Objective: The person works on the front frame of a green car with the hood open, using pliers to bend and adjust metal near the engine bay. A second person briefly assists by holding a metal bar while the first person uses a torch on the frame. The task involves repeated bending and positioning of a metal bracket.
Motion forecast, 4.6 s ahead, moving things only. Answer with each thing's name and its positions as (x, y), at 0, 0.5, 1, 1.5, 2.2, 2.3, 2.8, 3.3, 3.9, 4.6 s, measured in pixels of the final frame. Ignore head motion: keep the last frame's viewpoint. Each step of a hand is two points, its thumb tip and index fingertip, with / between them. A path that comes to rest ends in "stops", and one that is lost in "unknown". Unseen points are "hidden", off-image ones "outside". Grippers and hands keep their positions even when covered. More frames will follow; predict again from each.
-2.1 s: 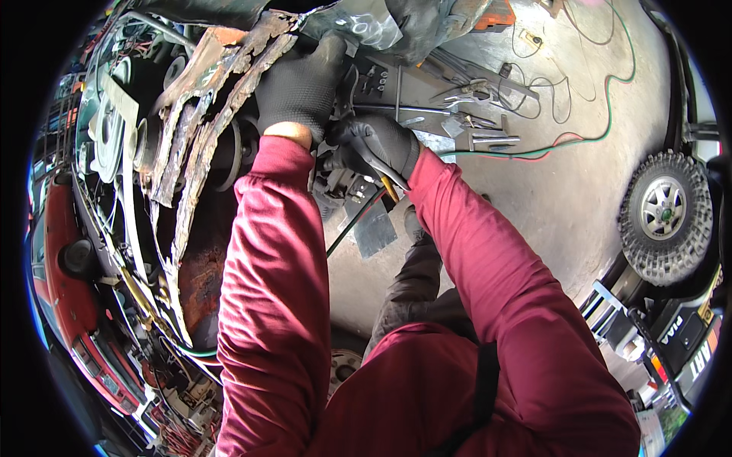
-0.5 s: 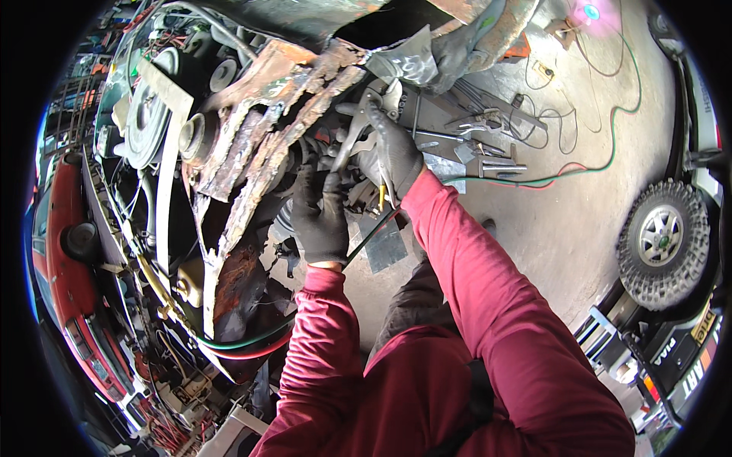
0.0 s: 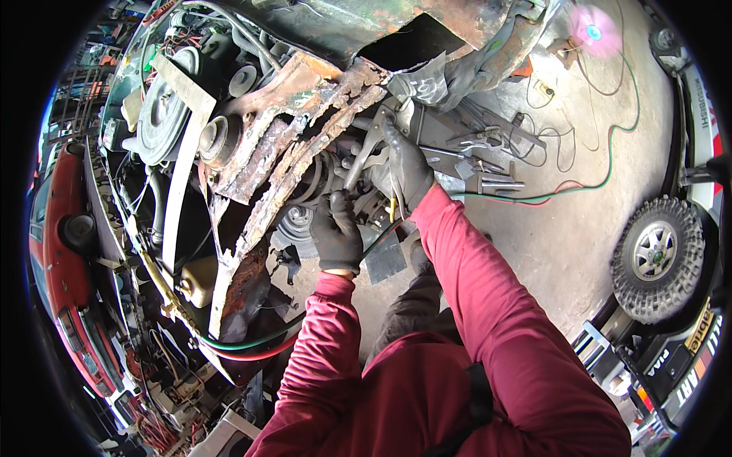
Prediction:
left hand: (340, 193)/(346, 207) (334, 196)/(347, 209) (332, 195)/(348, 204) (335, 195)/(346, 203) (397, 223)/(341, 191) (394, 220)/(341, 191) (340, 203)/(355, 204) (342, 204)/(332, 200) (378, 228)/(336, 204) (366, 214)/(338, 204)
right hand: (385, 117)/(355, 117) (385, 117)/(359, 120) (389, 114)/(355, 119) (387, 114)/(360, 116) (385, 115)/(357, 119) (387, 115)/(358, 119) (384, 113)/(354, 125) (387, 110)/(345, 127) (378, 112)/(354, 124) (378, 113)/(347, 138)

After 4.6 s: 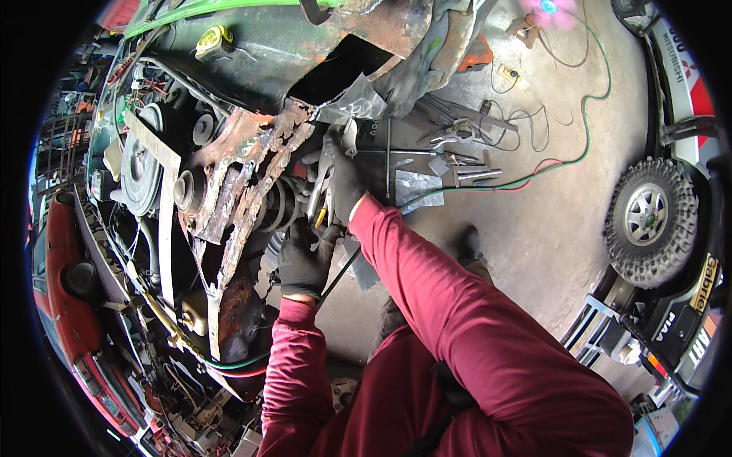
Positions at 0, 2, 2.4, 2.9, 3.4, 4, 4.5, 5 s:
locking pliers with yellow lever: (327, 169) hidden hidden hidden hidden (326, 189) stops
plain silver locking pliers: hidden (486, 142) (486, 142) (481, 139) hidden hidden (486, 137) (508, 162)
left hand: (334, 231)/(309, 225) (274, 141)/(261, 129) unknown
right hand: (330, 135)/(307, 163) (505, 147)/(505, 151) (475, 126)/(473, 125) (481, 155)/(481, 153) (469, 169)/(470, 166) (479, 153)/(482, 151) (486, 141)/(491, 140) (516, 178)/(519, 178)

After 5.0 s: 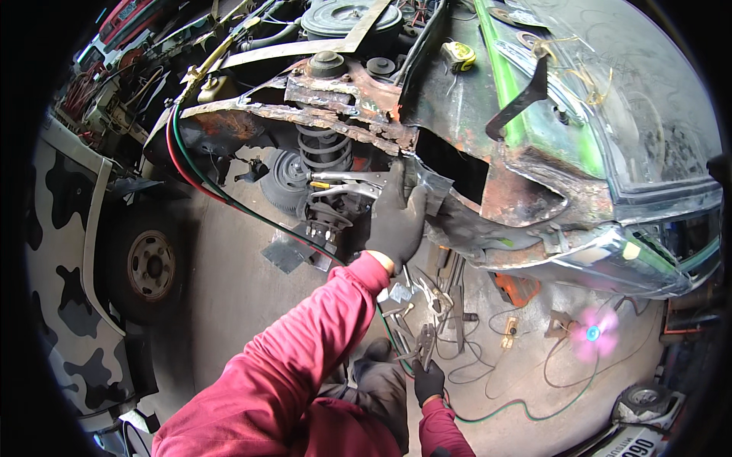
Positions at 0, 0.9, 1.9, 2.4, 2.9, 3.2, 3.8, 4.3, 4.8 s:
plain silver locking pliers: (426, 344) (325, 211) (304, 179) (348, 182) (352, 153) (348, 147) (336, 132) (317, 125) (281, 112)
left hand: (417, 191)/(391, 162) (327, 304)/(331, 299) (298, 238)/(329, 261) (338, 284)/(344, 254) (299, 218)/(297, 197) (297, 198)/(301, 186) (307, 225)/(312, 153) (307, 221)/(321, 159) (314, 225)/(328, 163)
right hand: (415, 361)/(416, 365) (400, 278)/(401, 281) (358, 253)/(344, 258) (354, 238)/(348, 229) (371, 185)/(356, 176) (379, 174)/(367, 169) (382, 176)/(368, 169) (376, 180)/(359, 181) (378, 169)/(350, 158)

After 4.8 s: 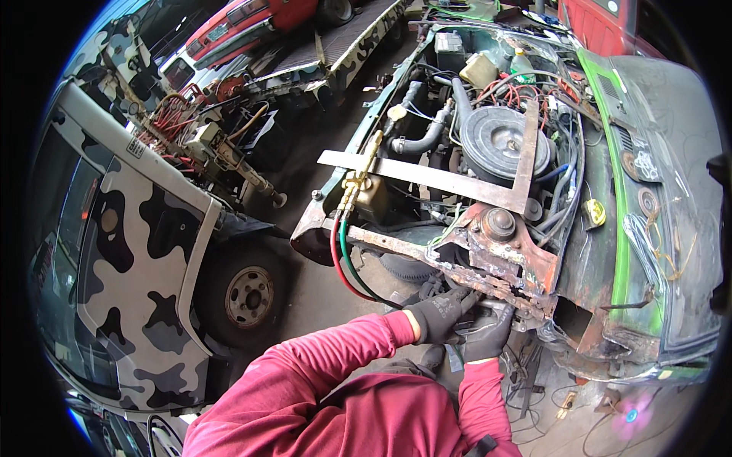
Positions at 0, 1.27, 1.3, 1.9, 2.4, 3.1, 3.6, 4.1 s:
plain silver locking pliers: (489, 311) (486, 311) (486, 310) (482, 301) (481, 306) (475, 302) stops
left hand: (460, 339)/(478, 291) (458, 325)/(466, 293) (457, 329)/(465, 291) (451, 322)/(463, 283) (457, 293)/(461, 282) (451, 326)/(466, 279) stops
right hand: (515, 303)/(493, 286) (516, 309)/(503, 290) (515, 307)/(504, 288) (512, 296)/(501, 277) (512, 304)/(502, 281) (503, 296)/(494, 276) stops

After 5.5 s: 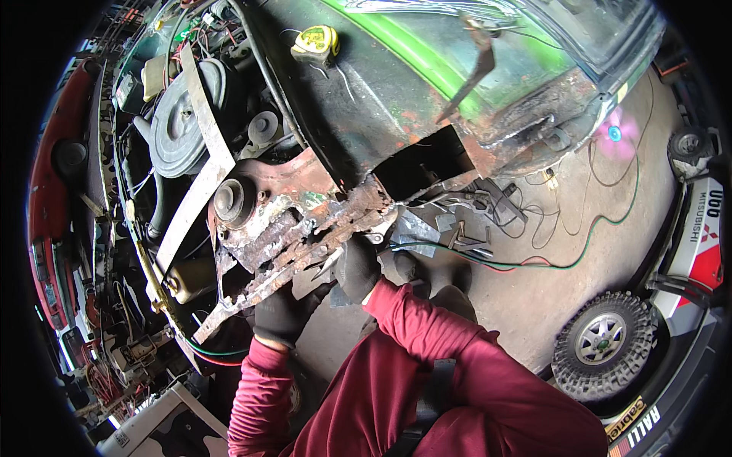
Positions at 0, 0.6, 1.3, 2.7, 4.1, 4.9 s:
plain silver locking pliers: (333, 258) (348, 251) (372, 241) stops
shiny sheet metal patch: (423, 198) (423, 198) (423, 198) (423, 198) (437, 208) (439, 210)
left hand: (322, 290)/(295, 251) (398, 221)/(405, 183) (363, 192)/(362, 160) (382, 232)/(375, 197) (433, 274)/(416, 228) (433, 269)/(424, 225)
right hand: (333, 247)/(327, 235) (452, 270)/(445, 257) (544, 310)/(541, 309) (485, 241)/(491, 198) (441, 217)/(436, 183) (439, 226)/(437, 183)

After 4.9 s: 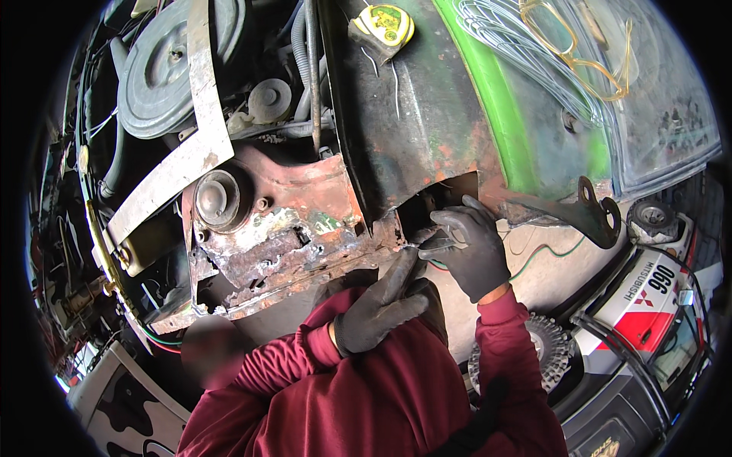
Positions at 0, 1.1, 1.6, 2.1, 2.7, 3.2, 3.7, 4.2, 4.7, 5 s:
shiny sheet metal patch: (432, 242) (433, 232) (433, 228) (439, 223) (442, 222) (436, 223) (436, 227) (434, 237) stops
left hand: (419, 304)/(412, 249) (420, 295)/(406, 238) (426, 295)/(411, 236) (399, 299)/(390, 256) (385, 298)/(375, 260) (396, 298)/(389, 260) (423, 298)/(406, 238) (424, 309)/(408, 248) (424, 316)/(407, 254) (425, 316)/(409, 255)
right hand: (425, 253)/(438, 215) (424, 240)/(439, 207) (429, 236)/(439, 205) (434, 230)/(443, 202) (439, 229)/(444, 202) (437, 229)/(444, 202) (439, 235)/(439, 207) (444, 238)/(437, 216) (436, 240)/(435, 216) (443, 234)/(438, 211)

